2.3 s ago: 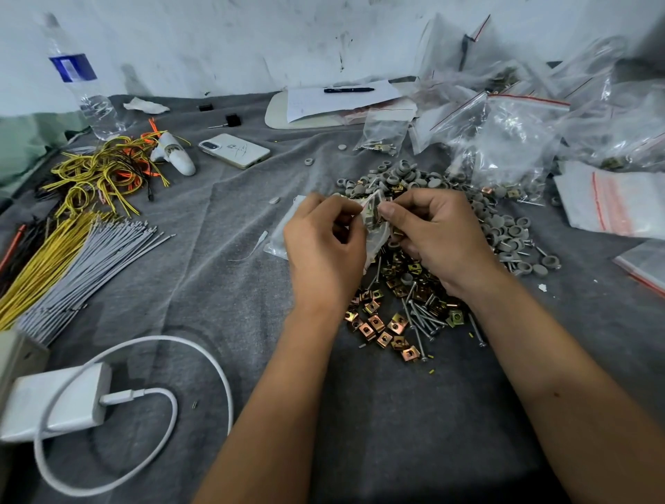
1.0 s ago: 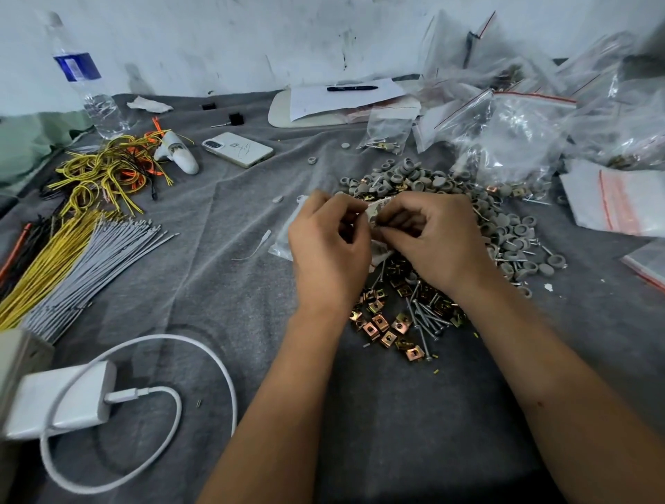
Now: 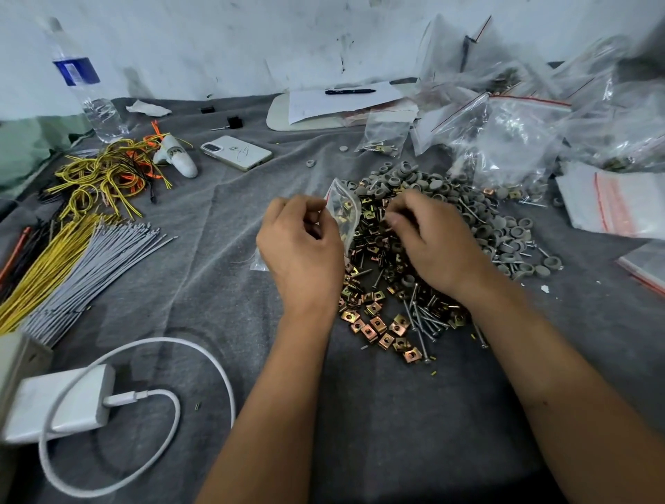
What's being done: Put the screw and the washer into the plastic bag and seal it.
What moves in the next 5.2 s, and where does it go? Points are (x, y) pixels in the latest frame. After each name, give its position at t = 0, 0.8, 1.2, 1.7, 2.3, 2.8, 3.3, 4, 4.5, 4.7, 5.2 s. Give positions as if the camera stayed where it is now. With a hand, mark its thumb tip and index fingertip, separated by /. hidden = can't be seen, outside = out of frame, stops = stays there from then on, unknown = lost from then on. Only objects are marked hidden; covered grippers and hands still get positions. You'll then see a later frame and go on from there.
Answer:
clear zip bag with red strip: (343, 212) (345, 214) (346, 213) (353, 217) (365, 224) (367, 222) (344, 211) (363, 226) (366, 225) (364, 227) (369, 222)
left hand: (321, 215)/(325, 208) (321, 216)/(325, 208) (323, 218)/(326, 209) (332, 220)/(338, 212) (351, 219)/(356, 211) (352, 218)/(356, 211) (322, 213)/(325, 207) (349, 222)/(349, 213) (353, 220)/(355, 216) (351, 219)/(353, 216) (360, 222)/(366, 220)
right hand: (386, 215)/(384, 218) (368, 242)/(376, 232) (368, 237)/(376, 235) (381, 222)/(373, 206) (384, 214)/(377, 216) (370, 231)/(374, 226) (373, 232)/(377, 240) (388, 275)/(398, 266) (397, 245)/(399, 233) (392, 281)/(391, 263) (376, 234)/(380, 225)

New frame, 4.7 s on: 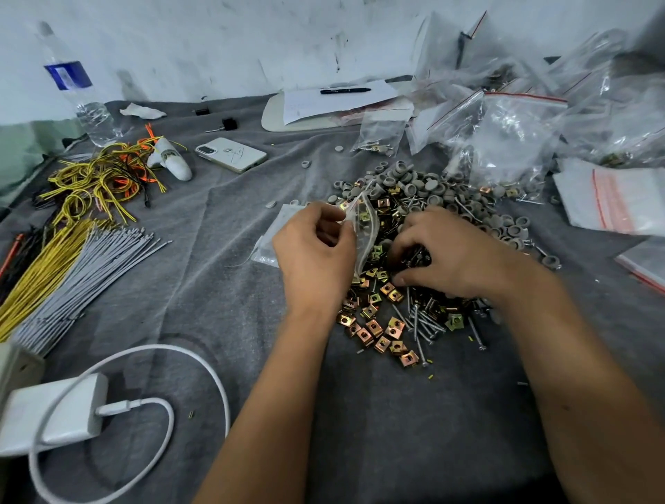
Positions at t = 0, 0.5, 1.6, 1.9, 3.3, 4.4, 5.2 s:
left hand: (346, 221)/(348, 218) (355, 224)/(361, 222) (348, 223)/(351, 224) (343, 222)/(348, 222) (342, 220)/(346, 220) (353, 223)/(356, 224) (351, 223)/(355, 224)
right hand: (388, 283)/(387, 265) (371, 236)/(375, 227) (371, 237)/(364, 221) (399, 212)/(395, 200) (398, 255)/(402, 240) (379, 228)/(380, 214) (421, 274)/(421, 271)

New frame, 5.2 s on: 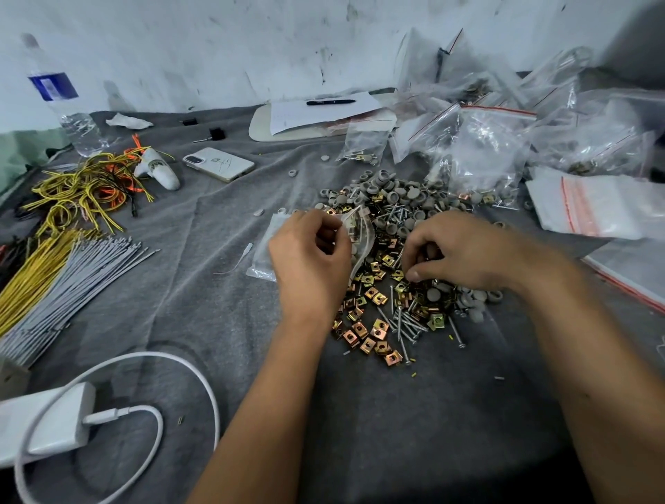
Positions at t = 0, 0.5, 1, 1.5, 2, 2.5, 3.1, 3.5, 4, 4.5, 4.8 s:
clear zip bag with red strip: (356, 233) (349, 227) (356, 233) (355, 234) (353, 231) (348, 230) (360, 246) (352, 244) (351, 237) (354, 237) (358, 243)
left hand: (336, 229)/(340, 230) (335, 228)/(339, 227) (335, 226)/(339, 226) (332, 229)/(338, 228) (338, 233)/(342, 230) (334, 233)/(338, 231) (336, 246)/(344, 245) (335, 245)/(342, 244) stops
right hand: (404, 277)/(403, 274) (357, 245)/(351, 238) (378, 331)/(410, 317) (393, 292)/(398, 296) (362, 238)/(355, 237) (360, 251)/(342, 248) (369, 311)/(390, 306) (366, 263)/(369, 268) (362, 253)/(356, 240) (369, 258)/(353, 248) (376, 316)/(390, 305)

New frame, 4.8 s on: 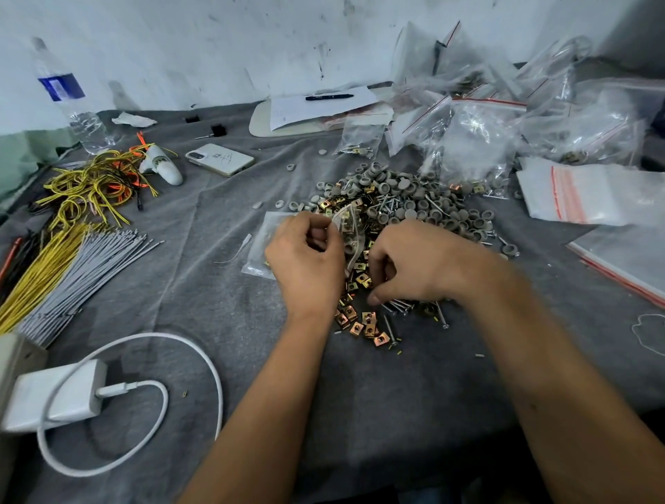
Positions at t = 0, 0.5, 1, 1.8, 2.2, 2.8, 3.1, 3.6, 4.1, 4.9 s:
clear zip bag with red strip: (349, 231) (348, 230) (341, 227) (343, 228) (337, 222) (344, 230) (346, 230) (343, 223) (354, 233) (342, 224)
left hand: (326, 229)/(333, 227) (328, 227)/(334, 225) (327, 227)/(332, 226) (323, 226)/(328, 225) (323, 226)/(329, 224) (324, 225)/(329, 225) (325, 225)/(331, 224) (324, 227)/(330, 225) (337, 223)/(339, 224) (279, 172)/(313, 186)
right hand: (366, 300)/(380, 290) (357, 228)/(358, 222) (340, 237)/(343, 231) (349, 257)/(355, 259) (341, 234)/(335, 225) (374, 286)/(394, 295) (387, 303)/(392, 309) (355, 211)/(354, 215) (359, 211)/(357, 201) (369, 204)/(369, 205)

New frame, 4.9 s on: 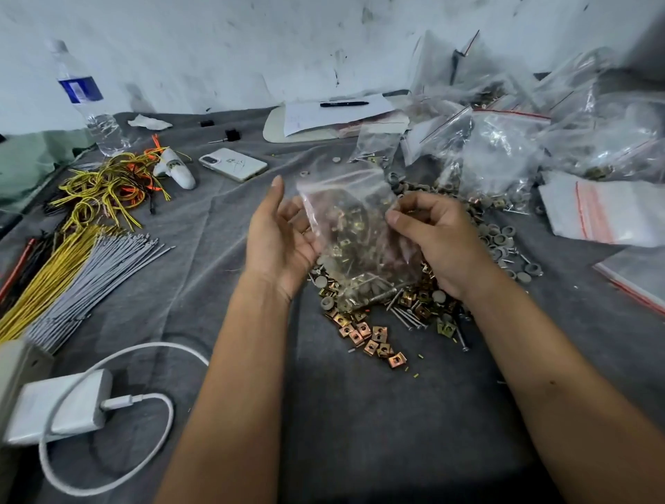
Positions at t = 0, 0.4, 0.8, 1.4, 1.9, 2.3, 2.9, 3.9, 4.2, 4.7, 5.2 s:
clear zip bag with red strip: (359, 237) (377, 236) (392, 267) (394, 271) (388, 286) (389, 290) (391, 282) (398, 277) (397, 273) (397, 270) (397, 276)
left hand: (295, 182)/(329, 196) (356, 235)/(362, 235) (355, 212)/(367, 215) (353, 217)/(354, 211) (367, 230)/(364, 232) (368, 235)/(369, 235) (363, 229)/(360, 230) (364, 232)/(362, 235) (362, 226)/(358, 228) (351, 224)/(349, 224) (357, 221)/(356, 227)
right hand: (387, 217)/(387, 218) (410, 189)/(403, 194) (411, 192)/(405, 199) (403, 199)/(396, 201) (378, 222)/(378, 219) (381, 232)/(382, 231) (390, 217)/(392, 217) (390, 213)/(390, 213) (395, 208)/(395, 209) (404, 202)/(405, 198) (394, 212)/(391, 212)

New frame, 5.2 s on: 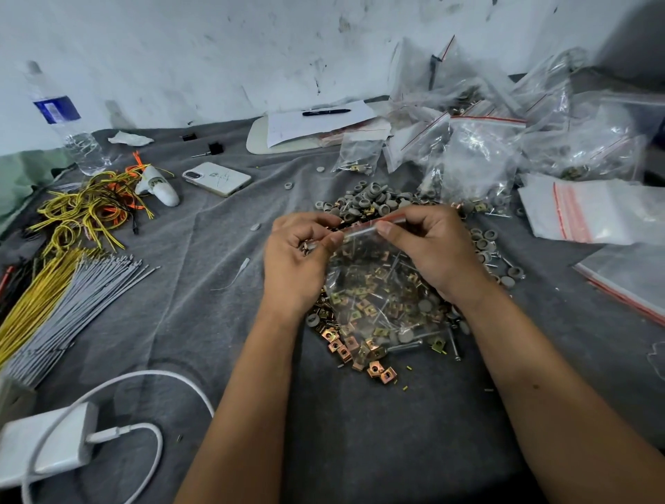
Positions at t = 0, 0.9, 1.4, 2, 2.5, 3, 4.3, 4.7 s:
clear zip bag with red strip: (382, 288) (426, 203) (474, 148) (487, 151) stops
clear zip bag with red strip: hidden hidden (602, 202) (631, 249) (413, 199) (291, 204) (319, 241) (314, 242)
left hand: (340, 234)/(340, 241) (411, 237)/(411, 248) (492, 162)/(445, 155) (602, 199)/(595, 228) (345, 197)/(365, 201) (342, 223)/(341, 226) (375, 242)/(378, 256) (365, 247)/(361, 263)
right hand: (376, 224)/(373, 225) (470, 148)/(454, 148) (563, 232)/(600, 248) (615, 201)/(625, 219) (458, 156)/(454, 182) (354, 193)/(354, 229) (377, 218)/(390, 247) (374, 235)/(377, 252)

